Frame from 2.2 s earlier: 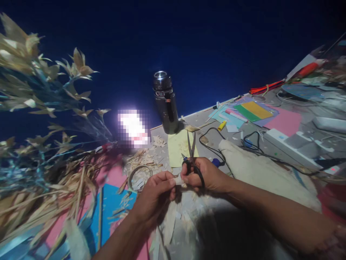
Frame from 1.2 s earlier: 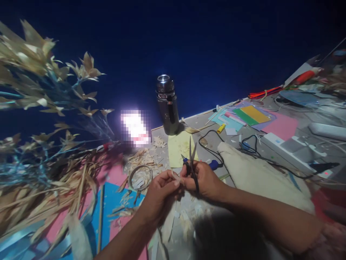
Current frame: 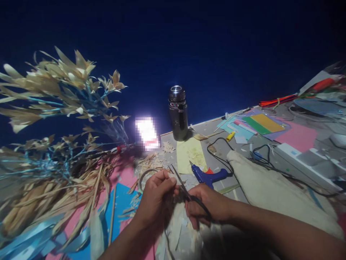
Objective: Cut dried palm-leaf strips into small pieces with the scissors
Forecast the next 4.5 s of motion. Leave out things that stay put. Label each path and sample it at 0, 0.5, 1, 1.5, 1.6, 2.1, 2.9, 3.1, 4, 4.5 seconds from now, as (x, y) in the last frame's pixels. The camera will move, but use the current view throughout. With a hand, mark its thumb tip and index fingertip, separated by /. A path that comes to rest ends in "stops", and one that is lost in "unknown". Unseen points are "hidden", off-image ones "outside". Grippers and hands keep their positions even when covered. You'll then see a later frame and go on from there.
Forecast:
black-handled scissors: (185, 191) (190, 182) (199, 171) (202, 167) (203, 164) (185, 186) (185, 186) (185, 188) (196, 172) (205, 168)
small dried palm-leaf piece: (174, 178) (177, 181) (185, 188) (189, 191) (185, 180) (179, 176) (180, 179) (180, 179) (183, 181) (192, 186)
left hand: (177, 180)/(170, 183) (182, 182)/(175, 185) (181, 179)/(183, 192) (189, 193)/(183, 195) (184, 185)/(179, 186) (179, 179)/(177, 181) (181, 179)/(180, 182) (181, 179)/(179, 183) (183, 183)/(181, 186) (193, 191)/(190, 193)
right hand: (183, 213)/(194, 221) (182, 203)/(188, 205) (187, 199)/(191, 191) (191, 187)/(194, 180) (191, 179)/(194, 181) (183, 200)/(185, 216) (179, 201)/(185, 219) (178, 202)/(186, 217) (184, 190)/(187, 193) (189, 191)/(193, 181)

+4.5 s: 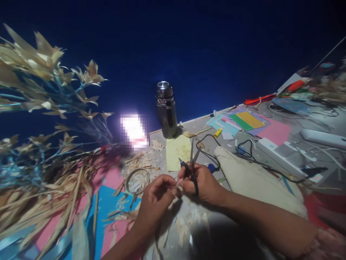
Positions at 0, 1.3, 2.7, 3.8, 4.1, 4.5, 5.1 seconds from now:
small dried palm-leaf piece: (179, 183) (179, 185) (178, 189) (178, 187) (176, 187) (179, 190) (177, 191)
left hand: (180, 188)/(177, 190) (168, 176)/(173, 184) (170, 194)/(177, 191) (176, 187)/(173, 196) (174, 185)/(171, 195) (177, 187)/(175, 195) (176, 189)/(172, 199)
right hand: (175, 188)/(181, 178) (181, 176)/(183, 172) (181, 176)/(181, 180) (180, 184)/(182, 177) (178, 187)/(181, 176) stops

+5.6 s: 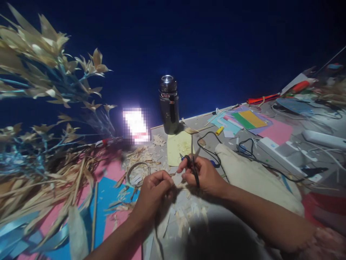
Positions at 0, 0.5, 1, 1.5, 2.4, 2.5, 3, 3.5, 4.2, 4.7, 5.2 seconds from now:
black-handled scissors: (194, 163) (196, 163) (193, 155) (186, 161) (191, 160) (190, 160) (188, 161) (187, 161) (191, 159) (190, 156) (186, 160)
small dried palm-leaf piece: (178, 181) (178, 183) (179, 174) (179, 184) (174, 175) (174, 177) (174, 179) (173, 176) (178, 177) (156, 139) hidden
left hand: (174, 182)/(171, 189) (172, 183)/(170, 191) (168, 168)/(175, 176) (180, 183)/(175, 189) (178, 177)/(171, 178) (176, 175)/(171, 179) (175, 176)/(172, 182) (175, 177)/(172, 179) (180, 177)/(176, 184) (160, 142)/(157, 146) (159, 150)/(161, 149)
right hand: (183, 178)/(182, 171) (180, 180)/(180, 173) (181, 174)/(185, 168) (177, 183)/(180, 178) (174, 177)/(179, 172) (173, 178)/(179, 173) (172, 179)/(179, 172) (171, 179)/(178, 172) (174, 177)/(180, 169) (176, 172)/(180, 167) (177, 180)/(180, 182)

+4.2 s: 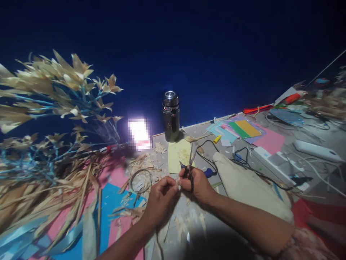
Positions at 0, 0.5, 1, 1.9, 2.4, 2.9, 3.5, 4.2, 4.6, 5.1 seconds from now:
black-handled scissors: (190, 168) (189, 165) (187, 169) (174, 204) (184, 169) (179, 181) (179, 179) (177, 187) (176, 197) (176, 195)
small dried palm-leaf piece: (178, 185) (158, 147) hidden hidden hidden hidden hidden hidden hidden hidden
pale dried palm-leaf strip: hidden hidden hidden hidden hidden hidden hidden (166, 211) (172, 207) (172, 212)
left hand: (181, 185)/(177, 191) (162, 150)/(159, 154) (162, 160)/(163, 158) (180, 204)/(187, 189) (134, 232)/(139, 234) (148, 229)/(152, 233) (143, 226)/(147, 232) (162, 219)/(160, 218) (173, 211)/(168, 218) (171, 208)/(169, 214)
right hand: (175, 185)/(180, 176) (177, 179)/(181, 175) (178, 187)/(181, 189) (181, 211)/(178, 212) (183, 182)/(181, 180) (183, 185)/(186, 188) (180, 186)/(187, 189) (172, 221)/(170, 202) (173, 210)/(172, 203) (174, 208)/(175, 203)

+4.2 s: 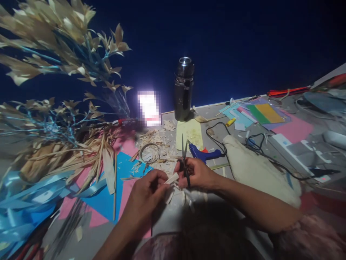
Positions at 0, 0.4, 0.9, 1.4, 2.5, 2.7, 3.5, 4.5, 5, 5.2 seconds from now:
black-handled scissors: (184, 160) (183, 169) (182, 168) (192, 153) (180, 166) (177, 172) (188, 157) (194, 148) (191, 151) (192, 151)
left hand: (168, 185)/(166, 184) (179, 180)/(173, 186) (177, 178)/(175, 183) (166, 176)/(169, 177) (175, 176)/(174, 187) (175, 181)/(174, 192) (173, 182)/(171, 191) (175, 180)/(172, 190) (175, 176)/(172, 186) (176, 176)/(174, 186)
right hand: (178, 188)/(176, 172) (179, 180)/(178, 174) (179, 178)/(180, 174) (180, 170)/(184, 165) (181, 176)/(180, 172) (183, 177)/(180, 173) (182, 176)/(180, 164) (186, 164)/(187, 157) (186, 164)/(187, 159) (185, 170)/(181, 159)

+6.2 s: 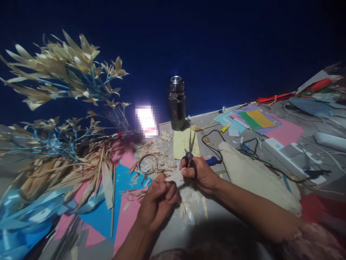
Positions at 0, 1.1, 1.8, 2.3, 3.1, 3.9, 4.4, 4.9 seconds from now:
black-handled scissors: (190, 155) hidden (175, 182) (187, 164) (174, 184) stops
pale dried palm-leaf strip: (174, 178) (157, 176) (157, 184) (176, 188) (158, 175) stops
left hand: (170, 185)/(166, 186) (159, 178)/(159, 187) (160, 184)/(161, 194) (174, 189)/(170, 196) (156, 177)/(155, 181) (158, 178)/(159, 180) (160, 179)/(159, 182) (146, 176)/(158, 179)

